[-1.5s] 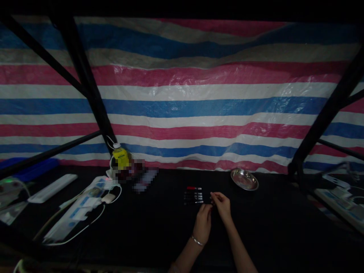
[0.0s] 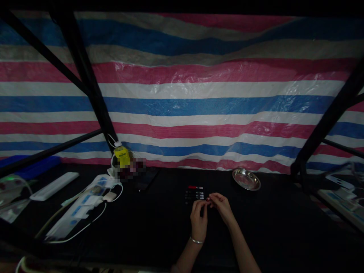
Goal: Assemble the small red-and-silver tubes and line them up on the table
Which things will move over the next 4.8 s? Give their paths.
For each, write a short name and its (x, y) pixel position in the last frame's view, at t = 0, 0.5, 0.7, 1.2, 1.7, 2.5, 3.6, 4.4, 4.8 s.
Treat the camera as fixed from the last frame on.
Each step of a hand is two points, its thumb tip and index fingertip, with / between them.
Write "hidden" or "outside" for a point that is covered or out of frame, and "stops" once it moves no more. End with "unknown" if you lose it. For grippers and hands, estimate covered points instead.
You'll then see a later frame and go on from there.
red-and-silver tube: (196, 187) (196, 187) (196, 187) (196, 187) (196, 187) (196, 187) (197, 179) (192, 174) (196, 180)
small red cap: (208, 200) (208, 200) (207, 200) (206, 201) (213, 194) (208, 190) hidden hidden hidden
left hand: (205, 205)/(209, 203) (205, 205)/(208, 203) (206, 205)/(208, 203) (203, 203)/(202, 197) (158, 180)/(153, 175) (186, 184)/(188, 183) (193, 182)/(193, 180) (187, 176)/(188, 177) (191, 180)/(191, 181)
right hand: (211, 196)/(209, 197) (212, 195)/(210, 196) (209, 198)/(207, 199) (209, 199)/(207, 196) (216, 192)/(215, 188) (208, 189)/(206, 188) (205, 179)/(204, 178) (204, 179)/(204, 174) (202, 182)/(201, 180)

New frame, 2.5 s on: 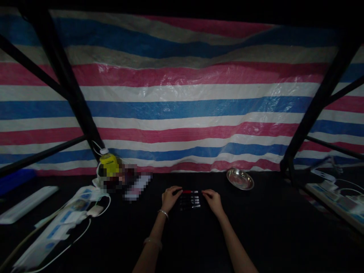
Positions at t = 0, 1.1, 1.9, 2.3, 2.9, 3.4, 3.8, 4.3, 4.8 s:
red-and-silver tube: (191, 192) (192, 184) (186, 179) (190, 185) (190, 191) (190, 193) hidden hidden hidden
left hand: (181, 189)/(182, 188) (188, 186)/(188, 184) (181, 181)/(182, 182) (186, 184)/(186, 185) (185, 190)/(185, 190) (183, 190)/(183, 189) (181, 188)/(182, 189) (180, 190)/(182, 189) (184, 187)/(183, 186)
right hand: (203, 193)/(201, 192) (200, 183)/(199, 181) (199, 183)/(198, 177) (197, 186)/(196, 184) (196, 190)/(196, 188) (193, 198)/(196, 184) (181, 205)/(186, 190) unknown

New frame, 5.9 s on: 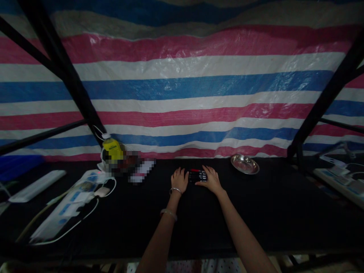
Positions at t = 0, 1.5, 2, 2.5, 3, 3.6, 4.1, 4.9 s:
black-and-silver tube: (197, 180) (200, 181) (202, 179) (215, 170) (202, 174) (197, 179) (197, 182) (197, 179)
left hand: (187, 173)/(185, 169) (182, 173)/(183, 170) (181, 173)/(183, 171) (181, 171)/(183, 171) (202, 184)/(198, 169) (197, 182)/(198, 178) (197, 185)/(198, 181) (192, 179)/(196, 175)
right hand: (196, 184)/(203, 166) (204, 184)/(204, 178) (204, 180)/(205, 178) (217, 169)/(215, 171) (206, 176)/(206, 176) (206, 178)/(203, 177) (212, 173)/(210, 170) (206, 178)/(204, 179)

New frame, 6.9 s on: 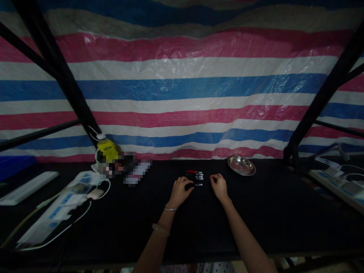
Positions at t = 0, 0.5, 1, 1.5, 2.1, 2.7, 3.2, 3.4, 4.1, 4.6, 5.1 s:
black-and-silver tube: (195, 179) (195, 179) (195, 179) (196, 178) (206, 167) (197, 176) (195, 177) (195, 177) (192, 178) (194, 180) (194, 181)
left hand: (193, 188)/(195, 184) (193, 187)/(195, 184) (194, 187)/(196, 183) (192, 180)/(192, 177) (188, 177)/(187, 172) (190, 178)/(186, 168) (193, 180)/(191, 173) (191, 179)/(188, 171) (189, 180)/(189, 177) (189, 181)/(191, 178) (190, 183)/(191, 179)
right hand: (212, 177)/(209, 177) (207, 178)/(206, 176) (204, 181)/(202, 177) (203, 180)/(202, 178) (209, 172)/(208, 172) (205, 176)/(204, 174) (202, 180)/(201, 177) (201, 179)/(201, 177) (212, 172)/(212, 169) (208, 178)/(204, 177) (210, 179)/(207, 173)

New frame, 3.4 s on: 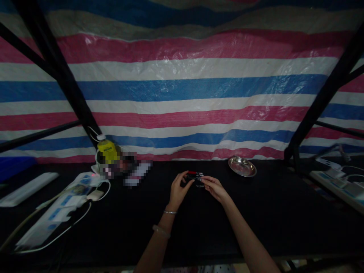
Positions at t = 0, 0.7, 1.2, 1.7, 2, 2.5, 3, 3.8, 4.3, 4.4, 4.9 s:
black-and-silver tube: (196, 178) (196, 178) (196, 178) (196, 178) (196, 178) (196, 178) (196, 178) (201, 170) (208, 166) (206, 167) (196, 176)
left hand: (192, 180)/(189, 172) (190, 181)/(190, 178) (189, 182)/(191, 179) (190, 184)/(192, 180) (190, 183)/(192, 180) (190, 183)/(192, 180) (186, 180)/(182, 173) (186, 181)/(185, 177) (186, 179)/(184, 173) (186, 178)/(183, 170) (190, 179)/(188, 170)
right hand: (202, 181)/(201, 178) (213, 173)/(212, 170) (209, 179)/(205, 178) (211, 180)/(207, 174) (209, 182)/(206, 176) (208, 183)/(205, 176) (205, 179)/(203, 176) (208, 174)/(208, 173) (211, 173)/(210, 173) (210, 174)/(209, 173) (202, 180)/(202, 179)

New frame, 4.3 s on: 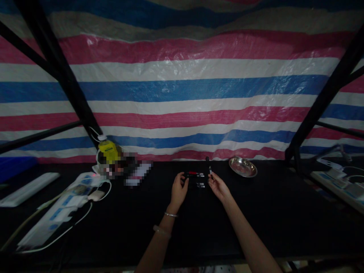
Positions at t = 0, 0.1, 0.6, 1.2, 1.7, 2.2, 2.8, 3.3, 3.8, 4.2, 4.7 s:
black-and-silver tube: (209, 167) (207, 168) (196, 177) (197, 179) (194, 179) (194, 180) stops
left hand: (187, 179)/(185, 173) (187, 178)/(183, 171) (191, 179)/(188, 170) (191, 180)/(192, 177) (187, 181)/(189, 178) (186, 182)/(189, 178) (190, 181)/(190, 180) (196, 190)/(193, 180) (196, 190)/(194, 179) (192, 181)/(188, 174) (191, 181)/(189, 176)
right hand: (212, 174)/(211, 173) (211, 174)/(210, 174) (203, 180)/(202, 179) (206, 177)/(204, 175) (211, 176)/(208, 173) (210, 180)/(207, 179) (210, 179)/(208, 176) (206, 177)/(204, 174) (205, 178)/(202, 175) (205, 177)/(203, 177) (202, 180)/(202, 178)

